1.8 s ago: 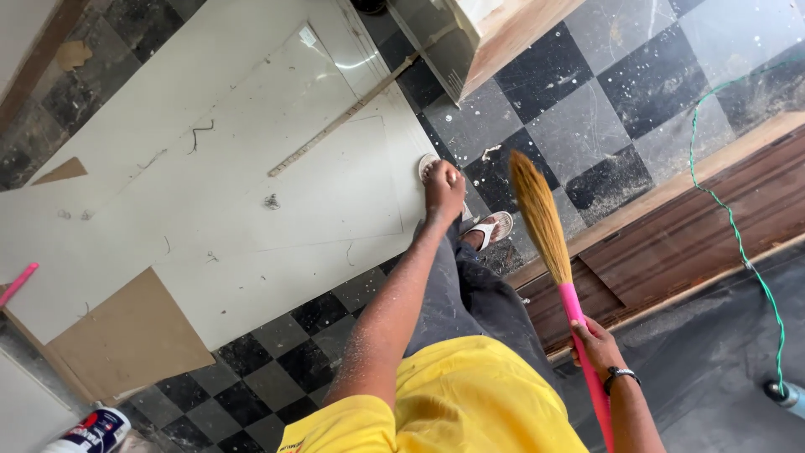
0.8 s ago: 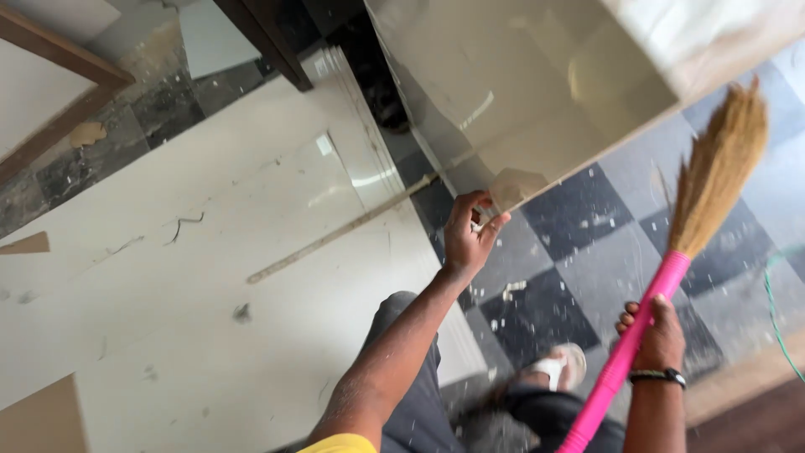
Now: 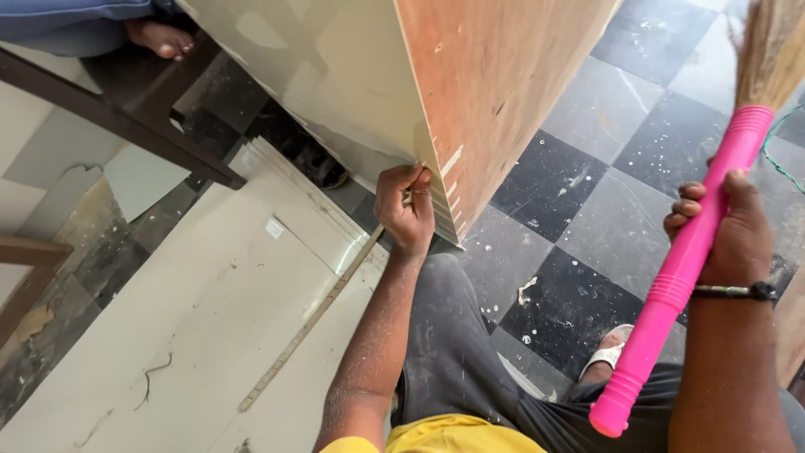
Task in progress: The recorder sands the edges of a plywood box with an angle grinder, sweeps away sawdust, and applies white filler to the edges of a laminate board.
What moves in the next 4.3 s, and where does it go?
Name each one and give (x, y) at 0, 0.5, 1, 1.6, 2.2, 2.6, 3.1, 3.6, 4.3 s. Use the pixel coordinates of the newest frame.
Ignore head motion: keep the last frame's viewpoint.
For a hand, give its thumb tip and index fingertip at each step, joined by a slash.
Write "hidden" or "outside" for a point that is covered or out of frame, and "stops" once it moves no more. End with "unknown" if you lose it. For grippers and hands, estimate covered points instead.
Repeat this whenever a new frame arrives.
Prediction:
grass broom with pink handle: (748, 128) (686, 138) (697, 160) (695, 157) (696, 160) (694, 164) (646, 174) (527, 218) (514, 207)
crumpled masking tape scraps: (409, 196) (495, 250) (420, 209) (417, 196) (416, 201) (448, 227) (432, 239) (435, 217) (431, 207)
left hand: (428, 174)/(416, 168) (515, 245)/(499, 250) (415, 203)/(411, 187) (433, 181)/(428, 180) (432, 186)/(425, 179) (465, 220)/(464, 221) (442, 230)/(437, 235) (443, 202)/(433, 191) (442, 194)/(438, 192)
right hand: (733, 179)/(714, 175) (691, 186)/(672, 179) (703, 190)/(691, 184) (701, 188)/(685, 184) (699, 195)/(687, 189) (696, 196)/(683, 189) (651, 205)/(644, 202) (531, 236)/(531, 236) (512, 227)/(515, 230)

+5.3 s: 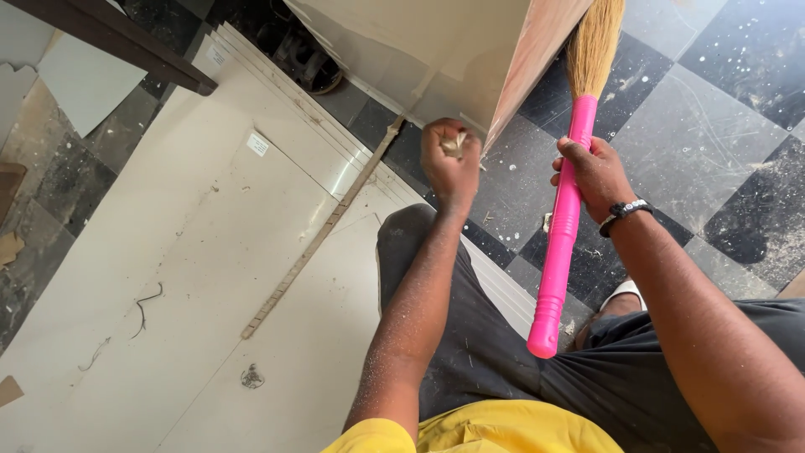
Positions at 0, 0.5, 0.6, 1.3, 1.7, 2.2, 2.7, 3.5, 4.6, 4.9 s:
grass broom with pink handle: (582, 120) (591, 116) (588, 118) (575, 128) (566, 142) (555, 161) (564, 163) stops
crumpled masking tape scraps: (453, 145) (448, 143) (436, 142) (461, 134) (490, 159) (499, 167) (451, 164) (439, 173) (439, 181) (438, 186)
left hand: (471, 125)/(459, 137) (478, 128)/(460, 127) (456, 125)/(442, 117) (472, 122)/(469, 123) (505, 159)/(495, 159) (510, 164)/(503, 182) (462, 160)/(457, 180) (443, 174)/(440, 178) (439, 175)/(450, 180) (449, 172)/(448, 184)
right hand: (563, 142)/(564, 147) (573, 143)/(572, 149) (569, 144)/(569, 150) (561, 149)/(564, 154) (544, 183)/(550, 182) (528, 176)/(534, 171) (488, 136)/(486, 138) (486, 163)/(481, 158) (487, 146)/(486, 149) (484, 155)/(484, 158)

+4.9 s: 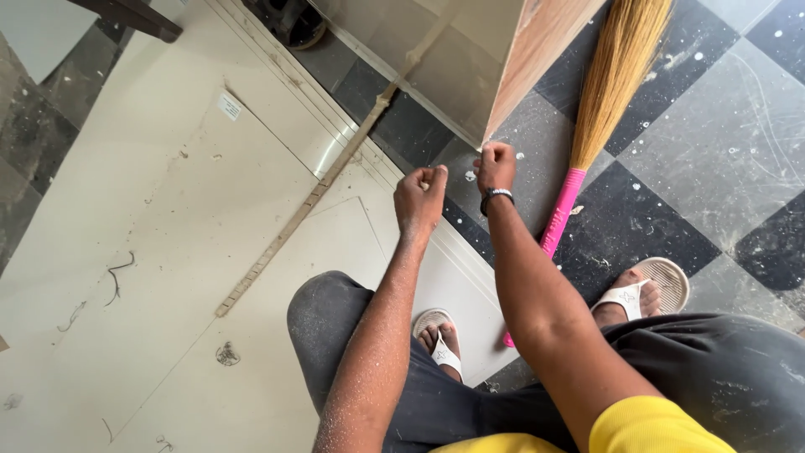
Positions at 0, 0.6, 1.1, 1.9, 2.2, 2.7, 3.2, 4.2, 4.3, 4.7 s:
grass broom with pink handle: (577, 171) (577, 171) (577, 171) (577, 171) (577, 171) (577, 171) (577, 171) (577, 171) (577, 171) (566, 159)
crumpled masking tape scraps: (426, 184) (426, 182) (441, 183) (412, 155) (396, 167) (407, 182) (427, 179) (467, 132) (468, 132) (480, 154)
left hand: (440, 169)/(440, 182) (445, 168)/(439, 181) (460, 175)/(447, 179) (423, 154)/(427, 178) (411, 169)/(409, 198) (420, 178)/(413, 202) (449, 178)/(434, 206) (474, 143)/(468, 135) (476, 143)/(469, 131) (481, 153)/(480, 168)
right hand: (488, 142)/(488, 145) (489, 146)/(487, 152) (489, 138)/(473, 145) (488, 158)/(489, 147) (493, 148)/(497, 136) (494, 144)/(495, 147) (488, 148)/(497, 145) (549, 178)/(547, 179) (561, 179)/(563, 179) (542, 193)/(577, 182)

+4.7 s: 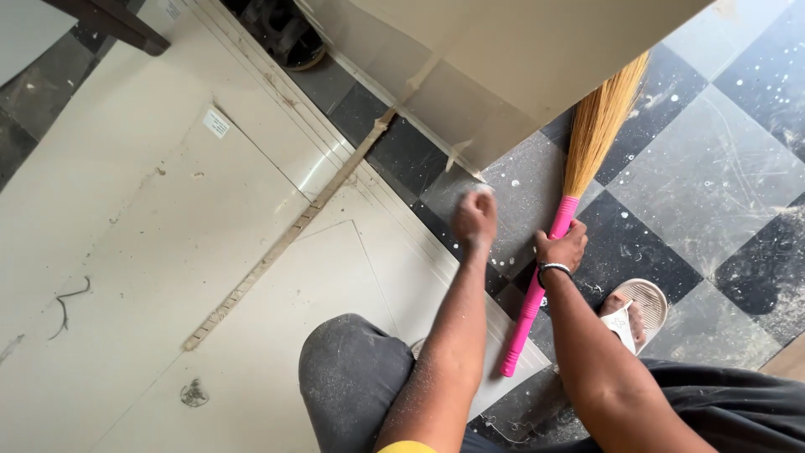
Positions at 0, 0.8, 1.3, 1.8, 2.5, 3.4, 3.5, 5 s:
grass broom with pink handle: (570, 200) (642, 146) outside hidden hidden hidden hidden hidden
crumpled masking tape scraps: (483, 191) (469, 195) (398, 305) hidden hidden hidden hidden hidden
left hand: (485, 191)/(483, 205) (473, 178)/(459, 193) (415, 319)/(388, 317) unknown
right hand: (541, 231)/(574, 222) (619, 141)/(605, 150) outside/(749, 228) unknown

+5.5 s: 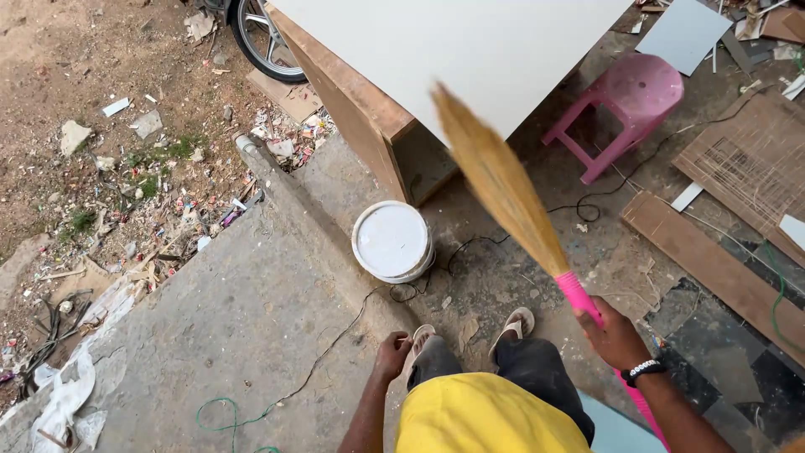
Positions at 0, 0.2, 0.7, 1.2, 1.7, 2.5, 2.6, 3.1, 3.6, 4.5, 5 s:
grass broom with pink handle: (566, 279) (565, 226) (788, 51) (756, 136) (759, 144) (667, 23) (632, 29) outside outside outside outside
left hand: (412, 342)/(403, 336) (436, 288)/(433, 285) (513, 148)/(491, 134) (547, 85)/(558, 56) (571, 50)/(575, 23) (552, 97)/(535, 93) (519, 132)/(510, 139) (469, 146)/(462, 159) (420, 99)/(397, 105) (507, 56)/(475, 47) (388, 81)/(362, 86)
right hand: (582, 307)/(581, 304) (593, 243)/(593, 226) (777, 66)/(763, 81) (748, 150)/(738, 163) (752, 154)/(743, 168) (704, 12)/(686, 18) (664, 17)/(645, 15) outside outside outside outside

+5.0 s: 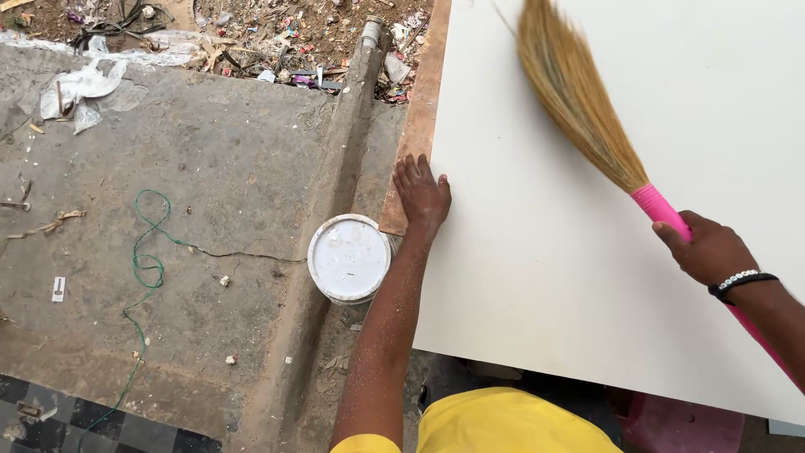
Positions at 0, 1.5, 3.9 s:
grass broom with pink handle: (644, 193) (635, 7) (341, 17)
left hand: (447, 179)/(421, 155) (444, 157)/(420, 144) (57, 199)/(59, 213)
right hand: (656, 227)/(671, 236) (646, 30)/(667, 41) (342, 25)/(348, 47)

